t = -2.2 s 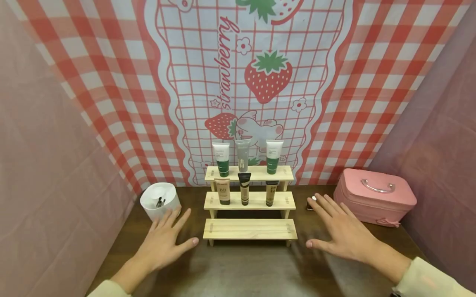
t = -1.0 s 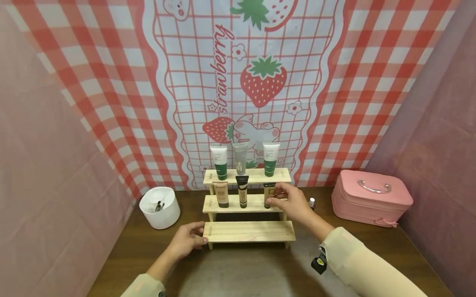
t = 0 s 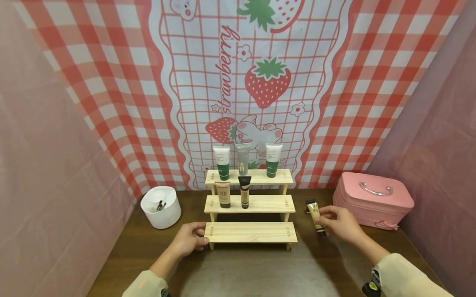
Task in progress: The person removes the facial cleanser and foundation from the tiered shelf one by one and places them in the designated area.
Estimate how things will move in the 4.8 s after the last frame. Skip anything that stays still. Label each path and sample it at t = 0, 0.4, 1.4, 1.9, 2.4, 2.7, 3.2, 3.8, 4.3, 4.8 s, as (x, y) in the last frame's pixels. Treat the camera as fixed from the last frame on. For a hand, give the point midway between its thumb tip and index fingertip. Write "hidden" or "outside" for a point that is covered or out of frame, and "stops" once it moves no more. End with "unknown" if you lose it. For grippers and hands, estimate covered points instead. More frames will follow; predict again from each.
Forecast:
small gold foundation tube with black cap: (316, 217) (313, 234) stops
beige foundation tube with black ends: (245, 192) (245, 192) (245, 192) (245, 192) (245, 191) (257, 190) (316, 209) (335, 235) (334, 235) (332, 232)
right hand: (315, 216) (314, 231) (297, 201) (251, 192) (244, 194) (256, 192) (315, 206) (335, 234) (334, 234) (317, 208)

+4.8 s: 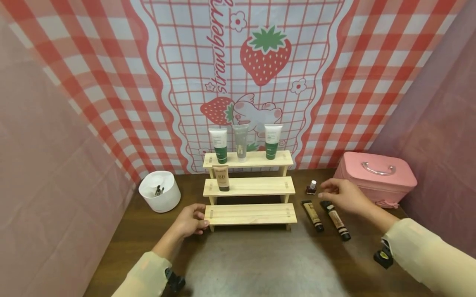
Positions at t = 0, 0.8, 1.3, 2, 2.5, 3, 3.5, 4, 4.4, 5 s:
peach BB cream tube: (222, 178) (222, 178) (222, 177) (254, 172) (328, 186) (354, 215) (355, 220) stops
right hand: (318, 192) (231, 178) (224, 179) (256, 173) (331, 188) (356, 214) (358, 219) (359, 215) (326, 174) (276, 143)

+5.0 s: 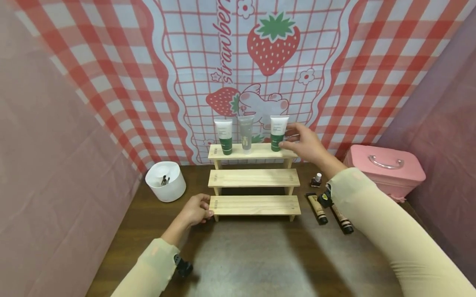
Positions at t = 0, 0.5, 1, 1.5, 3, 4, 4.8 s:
white and green cleanser tube: (278, 133) (278, 133) (282, 134) (319, 160) (325, 249) stops
right hand: (282, 136) (279, 134) (283, 134) (318, 162) (327, 246) (278, 154) (245, 135)

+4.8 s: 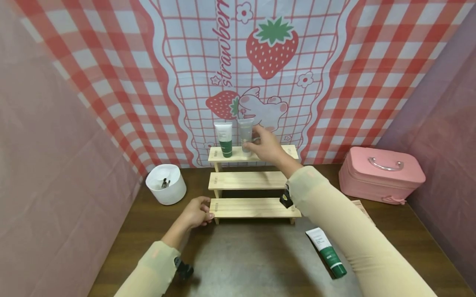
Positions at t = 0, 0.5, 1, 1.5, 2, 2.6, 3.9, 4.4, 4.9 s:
translucent grey cleanser tube: (246, 135) (248, 137) (284, 155) (334, 218) (360, 256) (362, 265) (350, 259) (350, 259) hidden
right hand: (245, 138) (246, 137) (284, 158) (336, 217) (361, 252) (361, 259) (286, 165) (235, 140) (226, 139)

